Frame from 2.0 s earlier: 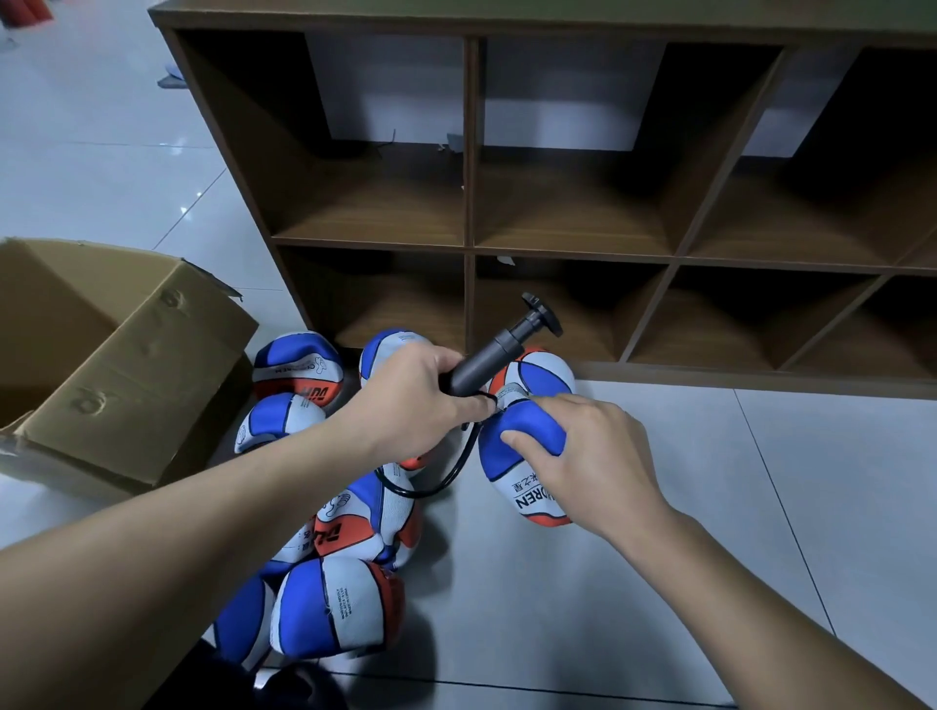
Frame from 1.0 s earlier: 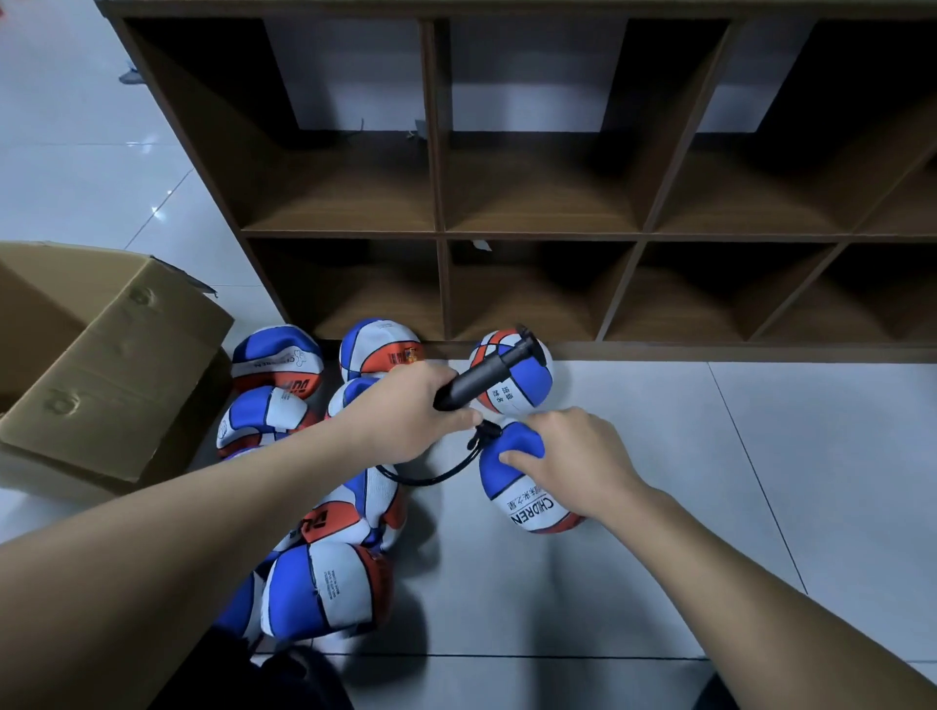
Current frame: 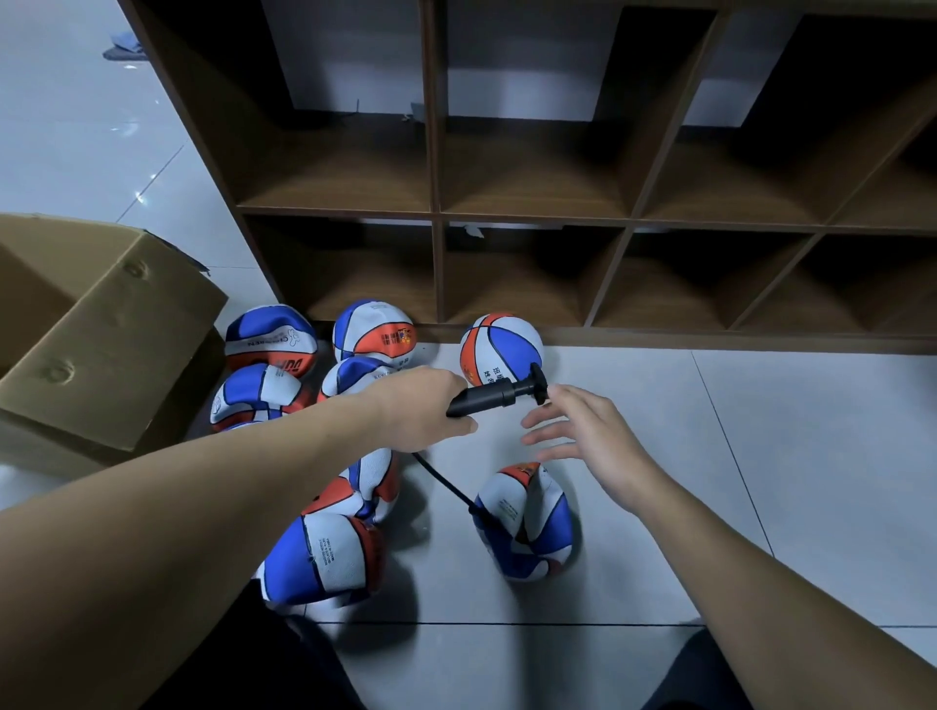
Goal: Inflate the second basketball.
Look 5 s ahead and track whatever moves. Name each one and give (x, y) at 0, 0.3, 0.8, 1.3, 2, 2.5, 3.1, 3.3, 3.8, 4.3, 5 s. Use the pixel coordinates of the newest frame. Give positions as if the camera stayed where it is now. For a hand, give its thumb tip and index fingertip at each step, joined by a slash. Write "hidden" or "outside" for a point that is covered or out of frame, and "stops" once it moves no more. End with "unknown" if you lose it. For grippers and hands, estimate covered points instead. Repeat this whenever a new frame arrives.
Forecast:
black hand pump with hose: (471, 400) (474, 412) (454, 416) (465, 417) (473, 414) (450, 408) (465, 415) (472, 417) (448, 406) (455, 411) (474, 412)
left hand: (476, 420)/(453, 415) (481, 430)/(459, 425) (453, 431)/(429, 428) (464, 428)/(438, 425) (474, 429)/(451, 426) (449, 419)/(430, 419) (461, 423)/(441, 423) (471, 428)/(450, 427) (449, 422)/(425, 420) (456, 423)/(432, 423) (475, 424)/(451, 422)
right hand: (554, 388)/(531, 401) (521, 371)/(526, 414) (589, 391)/(602, 407) (547, 382)/(550, 412) (539, 388)/(548, 410) (594, 386)/(616, 401) (542, 381)/(539, 413) (529, 384)/(525, 416) (588, 385)/(607, 395) (565, 380)/(576, 404) (531, 376)/(530, 409)

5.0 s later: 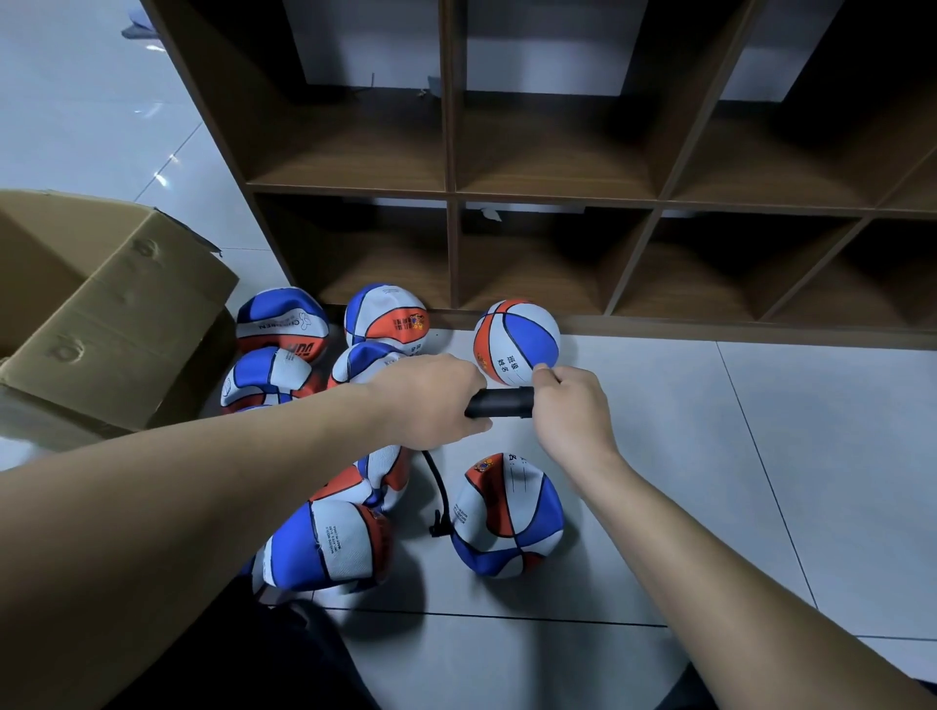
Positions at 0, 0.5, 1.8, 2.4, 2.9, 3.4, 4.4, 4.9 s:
left hand: (487, 415)/(463, 413) (470, 413)/(448, 409) (489, 414)/(465, 411) (467, 407)/(448, 408) (471, 410)/(450, 411) (489, 410)/(467, 408) (470, 410)/(449, 409) (485, 417)/(460, 414)
right hand: (548, 366)/(546, 401) (616, 373)/(642, 387) (550, 363)/(553, 398) (619, 364)/(633, 382) (564, 369)/(563, 403) (551, 357)/(550, 393) (584, 369)/(588, 391) (549, 365)/(547, 400)

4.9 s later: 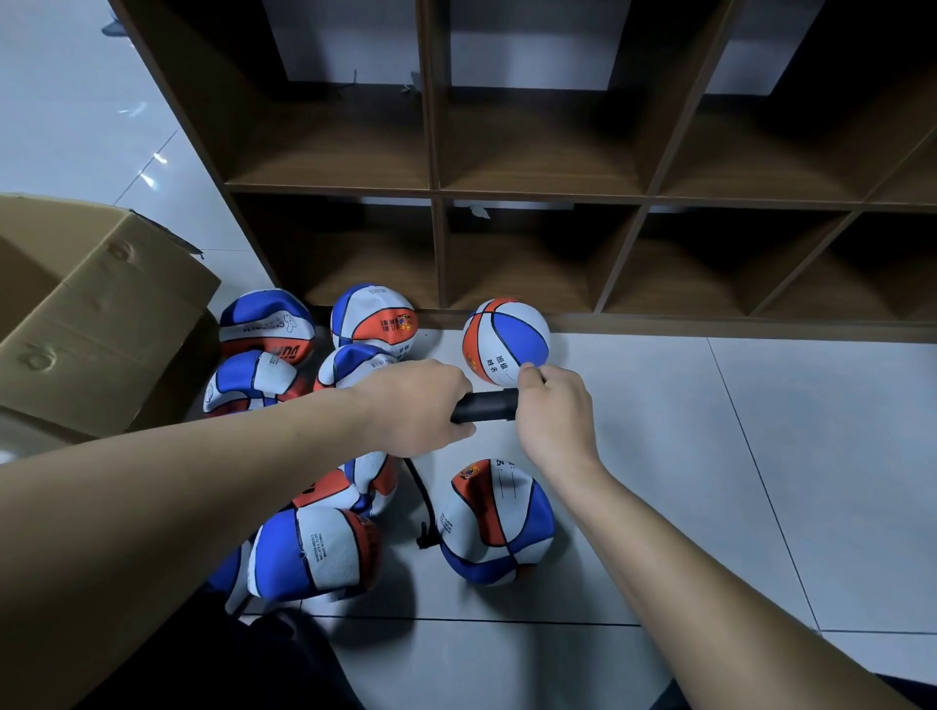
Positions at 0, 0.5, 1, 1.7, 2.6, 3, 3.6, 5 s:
black hand pump with hose: (473, 407) (446, 404) (459, 405) (473, 405) (454, 401) (468, 406) stops
left hand: (471, 420)/(444, 418) (450, 429)/(419, 421) (458, 420)/(429, 417) (473, 419)/(445, 417) (453, 413)/(434, 414) (467, 417)/(443, 416) (467, 422)/(442, 419) (479, 424)/(449, 419)
right hand: (534, 366)/(533, 402) (590, 381)/(608, 393) (584, 378)/(592, 399) (535, 363)/(533, 401) (582, 369)/(594, 392) (547, 365)/(540, 402) (554, 363)/(564, 398) (533, 366)/(539, 400)

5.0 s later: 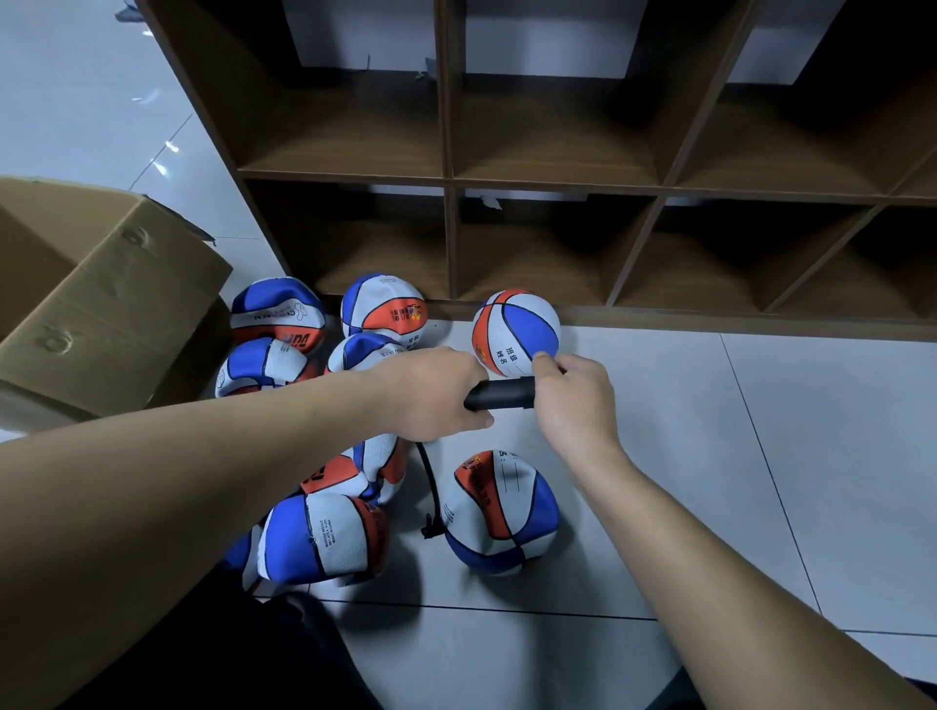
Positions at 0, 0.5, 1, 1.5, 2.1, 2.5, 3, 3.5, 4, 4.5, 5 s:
black hand pump with hose: (486, 394) (472, 398) (481, 396) (485, 399) (472, 404) (469, 400) (482, 403) (467, 399) (466, 403) (479, 407) (482, 405)
left hand: (490, 414)/(460, 408) (472, 416)/(443, 413) (472, 406)/(451, 407) (482, 410)/(460, 408) (471, 424)/(441, 414) (466, 413)/(441, 411) (480, 420)/(454, 416) (468, 424)/(441, 413) (464, 420)/(439, 414) (475, 423)/(450, 417) (483, 430)/(454, 419)
right hand: (545, 357)/(551, 392) (618, 371)/(638, 387) (568, 370)/(571, 396) (548, 363)/(534, 392) (622, 373)/(644, 390) (580, 376)/(591, 400) (547, 363)/(542, 401) (592, 364)/(608, 393) (597, 375)/(615, 396) (551, 375)/(552, 404) (536, 370)/(542, 402)

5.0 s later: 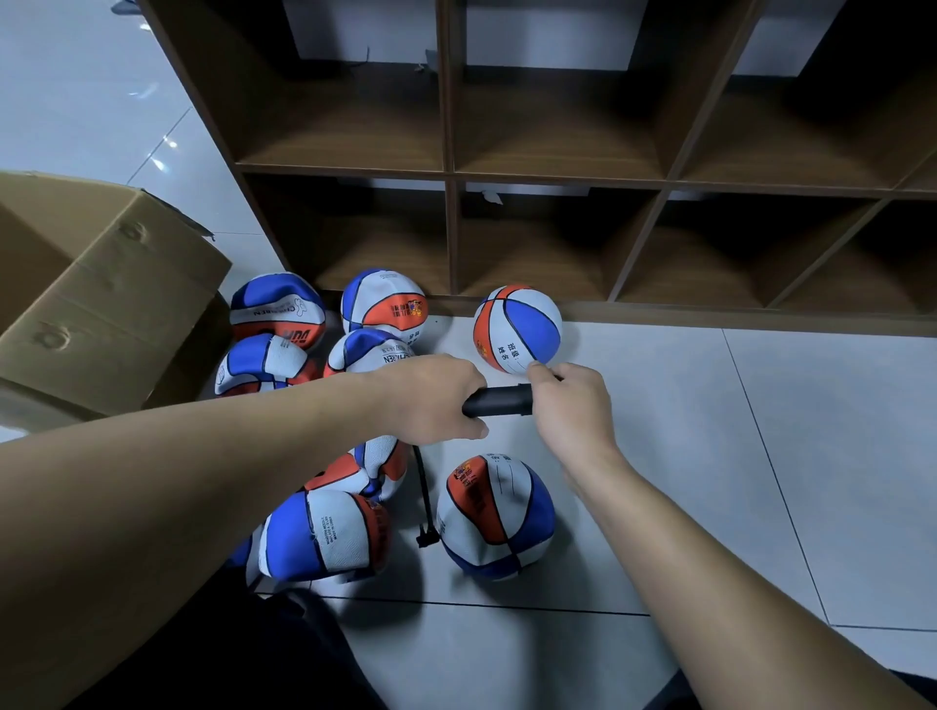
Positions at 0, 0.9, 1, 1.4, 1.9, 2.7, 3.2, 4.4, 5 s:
left hand: (485, 426)/(456, 415) (470, 411)/(448, 409) (471, 412)/(450, 411) (484, 417)/(460, 414) (465, 429)/(446, 416) (469, 428)/(450, 421) (487, 428)/(463, 419) (479, 416)/(459, 413) (472, 425)/(446, 416)
right hand: (538, 366)/(545, 398) (571, 386)/(588, 406) (564, 384)/(577, 407) (546, 380)/(553, 405) (615, 397)/(630, 413) (550, 407)/(565, 424) (546, 390)/(564, 408) (549, 381)/(549, 408) (588, 380)/(613, 389)

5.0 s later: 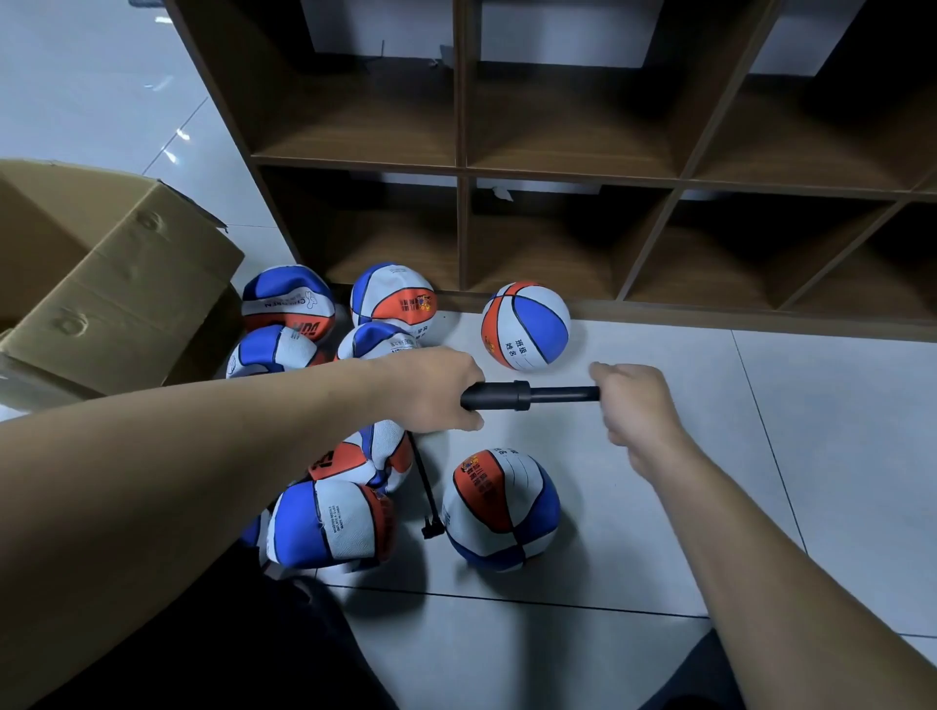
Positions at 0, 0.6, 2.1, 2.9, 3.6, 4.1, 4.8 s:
black hand pump with hose: (483, 395) (483, 405) (477, 389) (502, 397) (482, 393) (503, 399) (476, 380)
left hand: (480, 419)/(455, 409) (475, 416)/(458, 413) (467, 398)/(452, 398) (498, 412)/(474, 408) (475, 404)/(457, 402) (496, 408)/(475, 405) (472, 396)/(452, 392)
right hand: (596, 376)/(621, 386) (587, 394)/(608, 403) (610, 378)/(627, 396) (565, 357)/(566, 391) (611, 371)/(627, 396) (570, 368)/(571, 399) (644, 344)/(657, 384)

